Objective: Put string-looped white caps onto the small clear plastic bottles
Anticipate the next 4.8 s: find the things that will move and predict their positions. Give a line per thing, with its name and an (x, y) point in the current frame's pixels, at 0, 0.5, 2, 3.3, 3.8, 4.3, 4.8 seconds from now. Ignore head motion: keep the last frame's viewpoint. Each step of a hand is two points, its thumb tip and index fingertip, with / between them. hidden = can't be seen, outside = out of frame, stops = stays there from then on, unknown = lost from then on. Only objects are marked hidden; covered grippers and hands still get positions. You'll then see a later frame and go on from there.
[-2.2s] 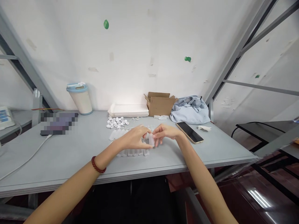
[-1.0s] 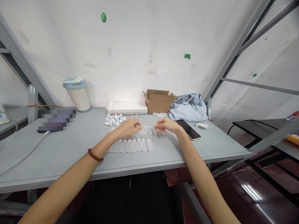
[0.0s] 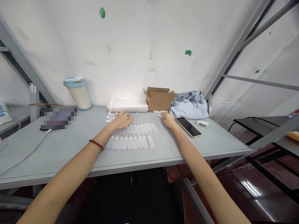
small clear plastic bottle: (160, 116) (157, 117) (147, 120) (147, 120) (149, 125) (154, 140) (155, 142)
right hand: (162, 118)/(160, 114) (160, 119)/(157, 116) (150, 121)/(148, 118) (146, 120)/(143, 118) (150, 121)/(146, 122) (157, 136)/(159, 140) (155, 138)/(156, 140)

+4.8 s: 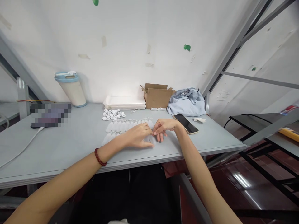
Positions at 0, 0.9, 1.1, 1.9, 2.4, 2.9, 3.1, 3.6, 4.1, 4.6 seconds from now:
left hand: (155, 146)/(153, 139) (154, 150)/(153, 137) (155, 149)/(153, 137) (153, 143)/(151, 138) (153, 144)/(151, 138) (154, 146)/(150, 137) (154, 145)/(150, 138) (154, 139)/(150, 132) (131, 113)/(134, 111) (132, 118)/(137, 116)
right hand: (153, 135)/(154, 137) (154, 139)/(156, 139) (156, 141)/(158, 142) (154, 139)/(154, 140) (154, 139)/(154, 140) (154, 139)/(153, 140) (154, 139)/(153, 140) (154, 136)/(155, 138) (160, 113)/(160, 107) (159, 114)/(160, 108)

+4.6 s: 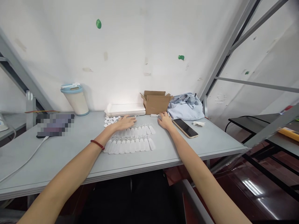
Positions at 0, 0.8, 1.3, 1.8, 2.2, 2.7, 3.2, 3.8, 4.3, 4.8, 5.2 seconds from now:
small clear plastic bottle: hidden (158, 114) (144, 118) (142, 121) (143, 123) (143, 123) (145, 122) (147, 126) (156, 140) (156, 145) (156, 145)
left hand: (132, 124)/(137, 123) (134, 119)/(136, 120) (138, 118)/(141, 119) (140, 120)/(141, 120) (140, 120)/(140, 120) (140, 120)/(142, 122) (141, 125)/(146, 124) (148, 128)/(149, 119) (159, 146)/(158, 136) (160, 152)/(155, 143) (160, 151)/(156, 143)
right hand: (159, 119)/(160, 114) (159, 116)/(158, 113) (146, 121)/(145, 118) (145, 124)/(144, 122) (145, 125)/(144, 123) (144, 126)/(142, 124) (144, 125)/(142, 117) (146, 123)/(146, 120) (157, 136)/(157, 137) (158, 140)/(158, 142) (157, 140)/(158, 142)

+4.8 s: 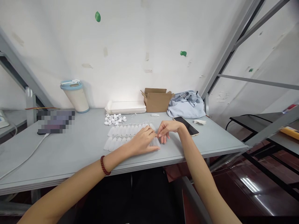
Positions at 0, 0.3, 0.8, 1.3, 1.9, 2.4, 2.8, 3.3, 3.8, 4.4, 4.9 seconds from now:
small clear plastic bottle: (155, 115) (155, 115) (155, 115) (155, 115) (155, 116) (152, 116) (146, 117) (147, 118) (144, 119) (142, 120) (139, 122)
left hand: (160, 149)/(156, 141) (160, 149)/(157, 141) (128, 115)/(131, 116) (134, 118)/(136, 119) (132, 118)/(135, 114) (135, 119)/(141, 118) (139, 122)/(144, 117) (140, 123)/(146, 117) (141, 119)/(142, 121) (142, 119)/(142, 122) (141, 121)/(141, 127)
right hand: (159, 138)/(158, 140) (158, 138)/(158, 140) (159, 116)/(157, 112) (158, 118)/(155, 115) (155, 117)/(156, 116) (152, 117)/(151, 115) (148, 118)/(147, 115) (146, 119)/(145, 116) (143, 122)/(141, 115) (141, 122)/(140, 116) (141, 123)/(139, 119)

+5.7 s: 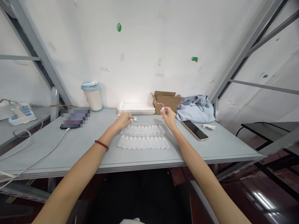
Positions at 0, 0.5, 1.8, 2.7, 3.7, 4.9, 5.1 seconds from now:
small clear plastic bottle: (163, 111) (157, 116) (147, 123) (148, 120) stops
white bottle cap: hidden (135, 119) (142, 116) (144, 118) stops
left hand: (130, 120)/(134, 120) (133, 121)/(136, 124) (146, 117)/(145, 113) (148, 119)/(145, 118) (147, 117)/(145, 118) (148, 117)/(143, 123) (148, 117)/(144, 120)
right hand: (161, 110)/(162, 110) (155, 117)/(155, 115) (144, 123)/(144, 120) (145, 122)/(144, 119) (148, 117)/(150, 116) (146, 120)/(146, 118) (146, 121)/(147, 118)

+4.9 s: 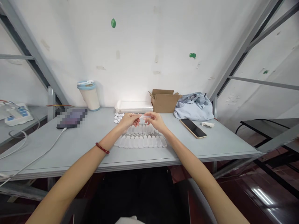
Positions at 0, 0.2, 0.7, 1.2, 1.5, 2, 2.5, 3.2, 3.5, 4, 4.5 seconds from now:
small clear plastic bottle: (146, 118) (146, 117) (146, 117) (146, 118) (146, 117) (145, 116) (145, 117) (145, 116) (145, 117) (146, 118) (151, 111)
white bottle cap: (141, 116) (141, 117) (142, 116) (142, 116) (142, 116) (141, 116) (141, 116) (141, 116) (141, 116) (142, 117) (147, 111)
left hand: (145, 115)/(140, 121) (144, 116)/(141, 119) (145, 115)/(143, 119) (145, 116)/(141, 120) (145, 118)/(144, 120) (144, 115)/(140, 120) (145, 115)/(139, 121) (143, 112)/(141, 121) (143, 113)/(138, 122) (144, 117)/(139, 124) (130, 111)/(129, 114)
right hand: (143, 119)/(143, 117) (143, 119)/(144, 116) (144, 117)/(144, 117) (144, 116)/(144, 120) (146, 114)/(147, 120) (147, 114)/(146, 115) (145, 114)/(150, 121) (146, 114)/(146, 116) (145, 114)/(150, 121) (146, 114)/(149, 121) (152, 110)/(155, 116)

